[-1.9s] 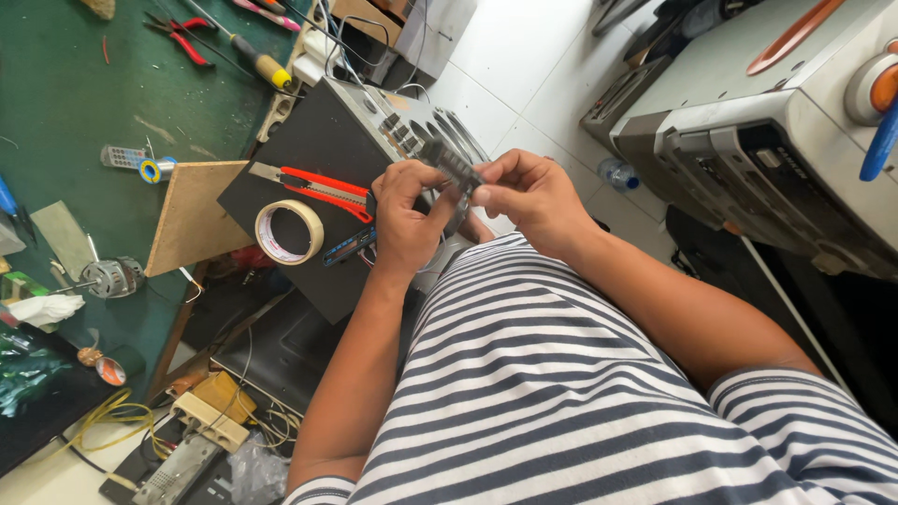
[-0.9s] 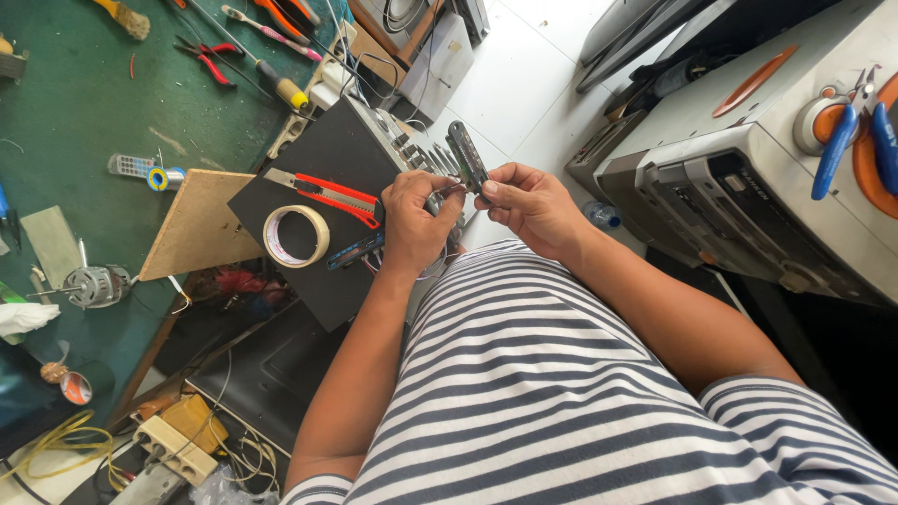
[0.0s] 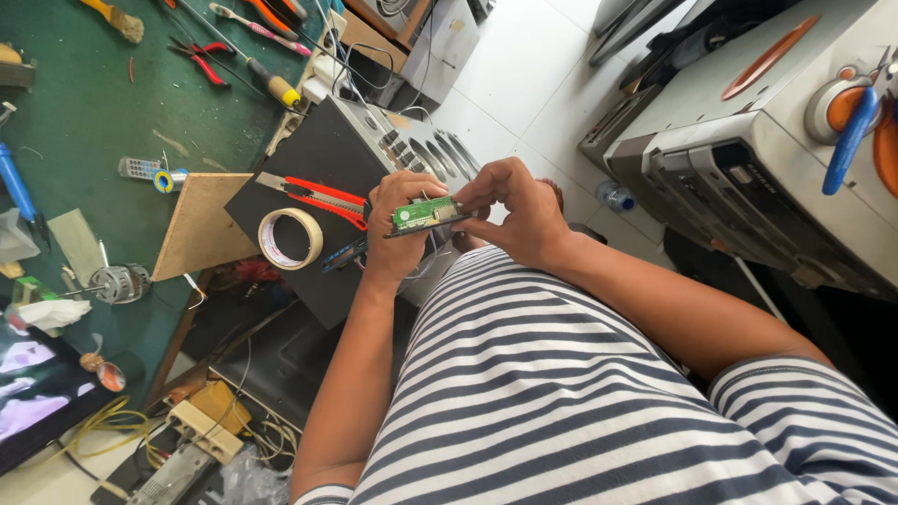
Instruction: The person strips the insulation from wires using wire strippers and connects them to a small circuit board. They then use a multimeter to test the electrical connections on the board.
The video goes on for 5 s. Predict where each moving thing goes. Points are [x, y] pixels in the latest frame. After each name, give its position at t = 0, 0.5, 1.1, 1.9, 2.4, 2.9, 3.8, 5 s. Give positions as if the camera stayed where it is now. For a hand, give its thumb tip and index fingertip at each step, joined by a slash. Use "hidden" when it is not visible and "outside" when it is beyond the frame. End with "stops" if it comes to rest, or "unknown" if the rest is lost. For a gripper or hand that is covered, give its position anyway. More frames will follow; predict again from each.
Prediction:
small green circuit board with black faceplate: [425, 216] [423, 220] [463, 124] [329, 157] [336, 164] stops
thin white and purple wire: [428, 261] [432, 258] [431, 248] [411, 220] [412, 212] [426, 222] stops
left hand: [451, 208]/[444, 194] [453, 208]/[444, 198] [442, 182]/[441, 179] [422, 199]/[424, 192] [427, 192]/[427, 183] [412, 183]/[410, 172] [409, 164]/[411, 159] [412, 171]/[410, 165]
right hand: [459, 224]/[473, 184] [453, 219]/[464, 191] [480, 161]/[489, 144] [333, 154]/[336, 146] [325, 160]/[325, 148] [420, 166]/[424, 166] [430, 154]/[434, 150] [437, 172]/[434, 142]

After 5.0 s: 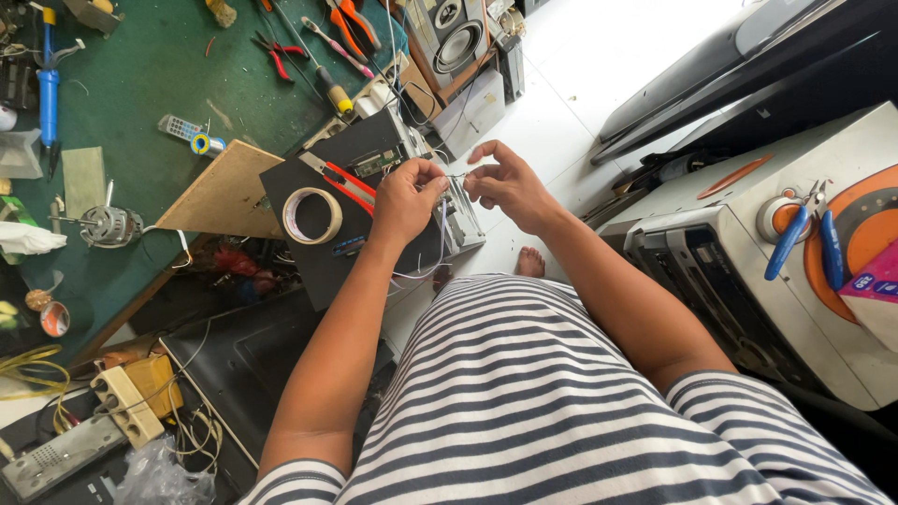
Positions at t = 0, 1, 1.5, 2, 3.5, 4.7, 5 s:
thin white and purple wire: [443, 227] [442, 233] [438, 237] [445, 228] [469, 209] [458, 210] [474, 206]
left hand: [442, 183]/[442, 178] [456, 181]/[462, 183] [450, 168]/[457, 162] [442, 180]/[451, 175] [458, 211]/[458, 211] [452, 213]/[452, 214] [460, 211]/[463, 213]
right hand: [466, 187]/[469, 163] [474, 177]/[473, 194] [477, 181]/[476, 187] [460, 177]/[464, 170] [481, 213]/[479, 205] [483, 203]/[474, 186] [484, 200]/[490, 199]

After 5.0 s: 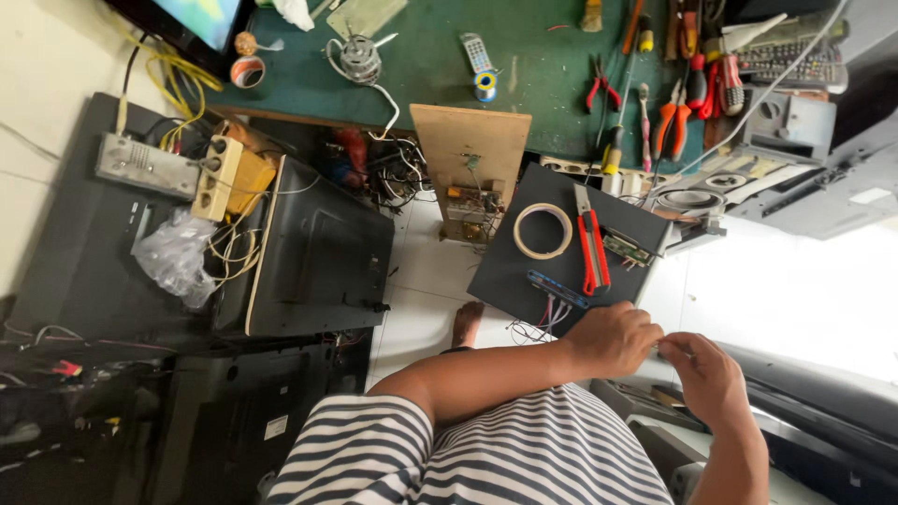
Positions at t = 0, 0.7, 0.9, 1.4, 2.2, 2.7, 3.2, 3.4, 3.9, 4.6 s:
blue-handled wire cutters: outside outside outside outside outside outside outside outside [731, 359] [735, 353]
thin white and purple wire: [657, 345] [646, 341] [642, 340] [659, 336] [577, 367] [592, 358] [622, 357] [633, 356] stops
left hand: [650, 341]/[646, 342] [649, 336]/[645, 333] [652, 336]/[655, 335] [648, 336]/[653, 335] [628, 338]/[633, 335] [661, 323]/[665, 321] [680, 320]/[674, 323] [694, 318]/[686, 323] [682, 334]/[682, 335] [678, 328]/[676, 330]
right hand: [668, 349]/[666, 349] [651, 360]/[682, 328] [652, 380]/[665, 356] [642, 406]/[643, 389] [579, 429]/[588, 421] outside outside outside [701, 344]/[697, 337] [721, 361]/[724, 347]

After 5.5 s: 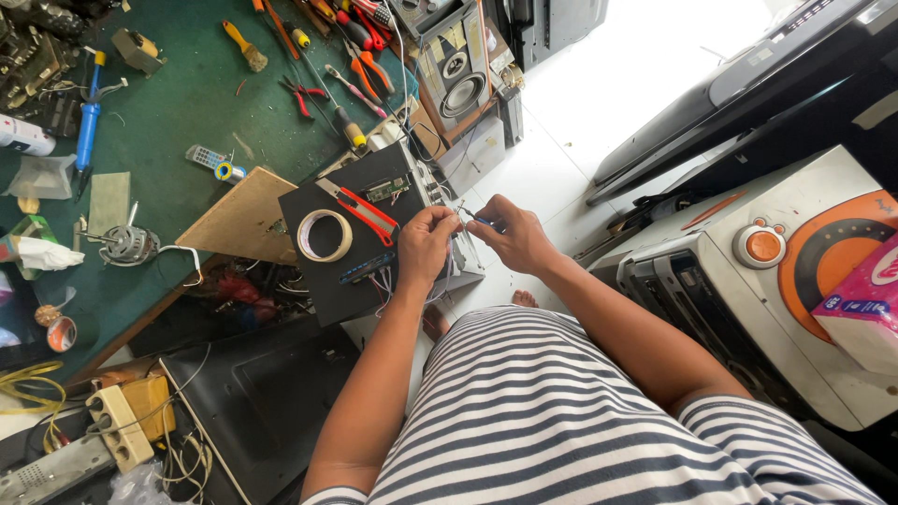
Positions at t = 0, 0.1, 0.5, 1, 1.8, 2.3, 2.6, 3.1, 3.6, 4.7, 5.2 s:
small green circuit board with black faceplate: [386, 188] [386, 188] [386, 188] [386, 188] [386, 188] [386, 188] [386, 188] [397, 184] [337, 225] [387, 305] [401, 303]
blue-handled wire cutters: [484, 222] [484, 222] [484, 231] [505, 221] [436, 273] [437, 265] [426, 266] [467, 250] [481, 246] [475, 295] [497, 294]
thin white and purple wire: [449, 262] [449, 262] [450, 265] [449, 262] [451, 271] [435, 279] [431, 272] [442, 257] [442, 257] hidden hidden
left hand: [456, 218]/[459, 220] [456, 218]/[460, 221] [458, 209]/[463, 213] [451, 218]/[449, 214] [439, 243]/[441, 255] [417, 266]/[421, 262] [409, 256]/[415, 253] [384, 186]/[378, 179] [332, 225]/[329, 212] [398, 322]/[381, 280] [407, 319]/[391, 279]
right hand: [468, 221]/[480, 216] [469, 222]/[479, 218] [468, 234]/[479, 225] [492, 225]/[493, 210] [430, 265]/[430, 254] [430, 263]/[436, 250] [418, 266]/[429, 243] [455, 244]/[471, 223] [453, 244]/[481, 217] [445, 301]/[460, 267] [461, 297]/[475, 265]

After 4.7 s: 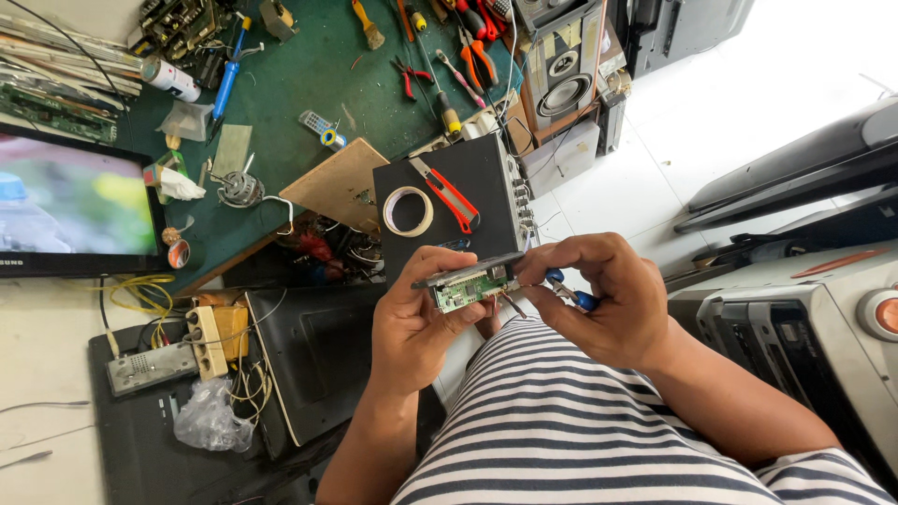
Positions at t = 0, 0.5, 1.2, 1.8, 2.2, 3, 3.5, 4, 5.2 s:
small green circuit board with black faceplate: [470, 283] [483, 284] [489, 280] [488, 279] [483, 277] [491, 272] [502, 319] [513, 336] [474, 270]
blue-handled wire cutters: [565, 290] [585, 293] [576, 287] [579, 291] [580, 287] [577, 282] [601, 367] [594, 378] [541, 284]
left hand: [476, 302]/[469, 258] [486, 301]/[478, 260] [499, 301]/[490, 257] [493, 297]/[485, 257] [489, 293]/[480, 252] [504, 293]/[494, 248] [516, 332]/[502, 308] [526, 348]/[515, 330] [491, 287]/[469, 251]
right hand: [527, 292]/[551, 262] [544, 291]/[567, 262] [552, 285]/[564, 261] [557, 292]/[570, 263] [552, 287]/[570, 263] [554, 280]/[567, 261] [590, 340]/[598, 326] [597, 347]/[597, 340] [500, 270]/[509, 270]

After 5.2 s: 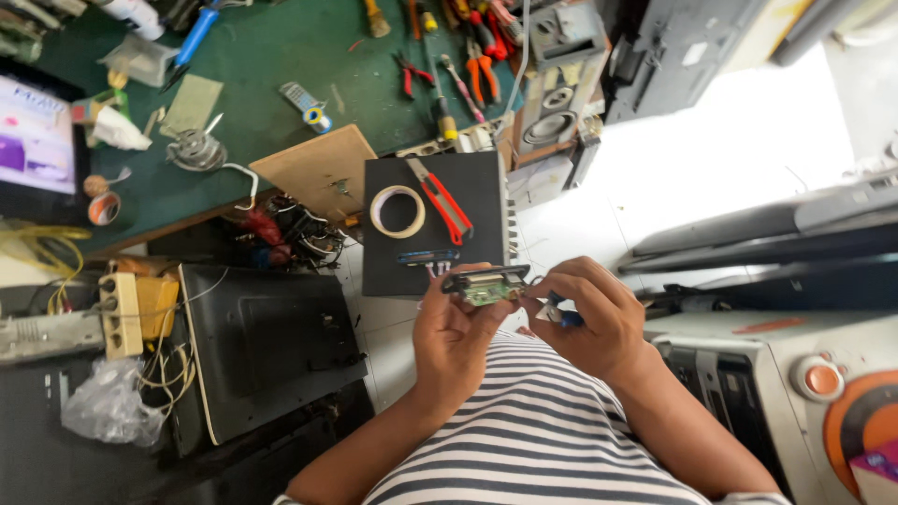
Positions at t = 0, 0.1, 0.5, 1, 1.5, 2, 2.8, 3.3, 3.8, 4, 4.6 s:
small green circuit board with black faceplate: [485, 285] [482, 283] [442, 244] [340, 64] [349, 69] stops
blue-handled wire cutters: [561, 311] [550, 310] [498, 275] [533, 327] [564, 408] [585, 271] [591, 230] [566, 254] [559, 252] [557, 252] [645, 233]
left hand: [502, 305]/[483, 265] [501, 304]/[481, 262] [449, 258]/[448, 249] [345, 75]/[335, 58] [343, 42]/[315, 27] [450, 216]/[454, 209] [544, 239]/[544, 235] [540, 231]/[535, 227] [543, 234]/[540, 231] [543, 236]/[540, 234] [537, 242]/[535, 239]
right hand: [520, 291]/[532, 292] [517, 289]/[524, 294] [477, 262]/[472, 261] [548, 314]/[545, 301] [565, 394]/[562, 389] [558, 266]/[572, 265] [573, 231]/[570, 227] [557, 253]/[568, 255] [549, 251]/[556, 263] [549, 251]/[554, 264] [641, 229]/[620, 246]

